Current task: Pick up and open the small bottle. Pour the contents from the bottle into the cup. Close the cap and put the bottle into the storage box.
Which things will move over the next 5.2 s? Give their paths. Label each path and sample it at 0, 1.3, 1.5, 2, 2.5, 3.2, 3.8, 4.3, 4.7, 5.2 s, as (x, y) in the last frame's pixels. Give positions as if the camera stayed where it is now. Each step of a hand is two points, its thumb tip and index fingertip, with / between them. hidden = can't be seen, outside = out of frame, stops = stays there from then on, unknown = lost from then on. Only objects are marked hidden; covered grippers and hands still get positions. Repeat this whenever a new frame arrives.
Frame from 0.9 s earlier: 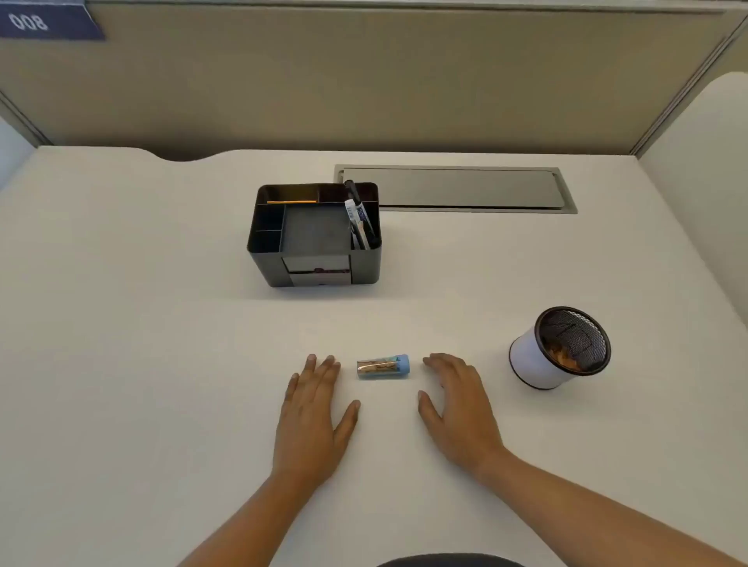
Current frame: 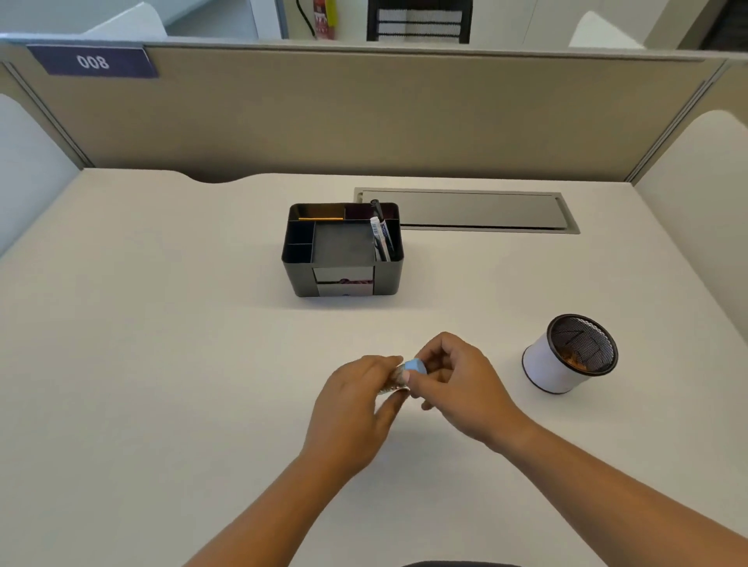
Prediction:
small clear bottle: (394, 380) (486, 386) (485, 382) (479, 376) (518, 346) (563, 330) (569, 325) (576, 327) (551, 336) (444, 378)
light blue bottle cap: (415, 368) (515, 362) (511, 360) (517, 359) (518, 430) (521, 429) (522, 429) (524, 428) (535, 388) (484, 376)
left hand: (404, 389)/(402, 361) (507, 384)/(516, 359) (512, 378)/(514, 363) (501, 381)/(499, 357) (530, 355)/(529, 327) (581, 342)/(574, 319) (577, 335)/(583, 317) (586, 340)/(592, 320) (576, 349)/(565, 324) (471, 392)/(456, 363)
right hand: (403, 372)/(416, 366) (502, 368)/(502, 361) (499, 365)/(496, 359) (516, 365)/(508, 340) (512, 434)/(510, 416) (518, 433)/(513, 417) (517, 433)/(513, 417) (518, 432)/(513, 415) (529, 397)/(533, 375) (482, 393)/(484, 362)

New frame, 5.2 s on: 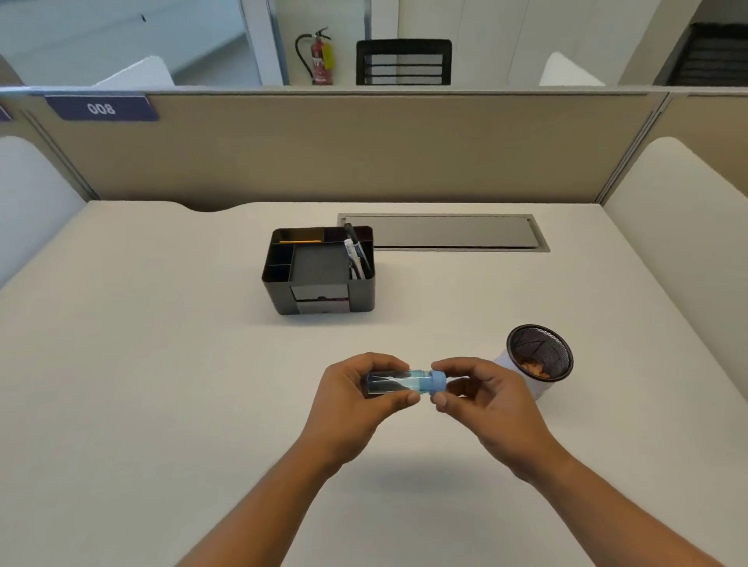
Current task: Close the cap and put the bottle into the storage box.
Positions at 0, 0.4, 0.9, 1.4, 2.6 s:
small clear bottle: (395, 382) (362, 395) (365, 397) (374, 401) (320, 273)
light blue bottle cap: (435, 381) (399, 386) (400, 391) (402, 392) (339, 269)
left hand: (419, 394)/(407, 368) (388, 401)/(379, 379) (396, 400)/(384, 388) (397, 392)/(389, 399) (325, 283)/(327, 262)
right hand: (433, 397)/(433, 367) (402, 398)/(394, 373) (395, 367)/(395, 392) (406, 358)/(410, 390) (398, 429)/(401, 420)

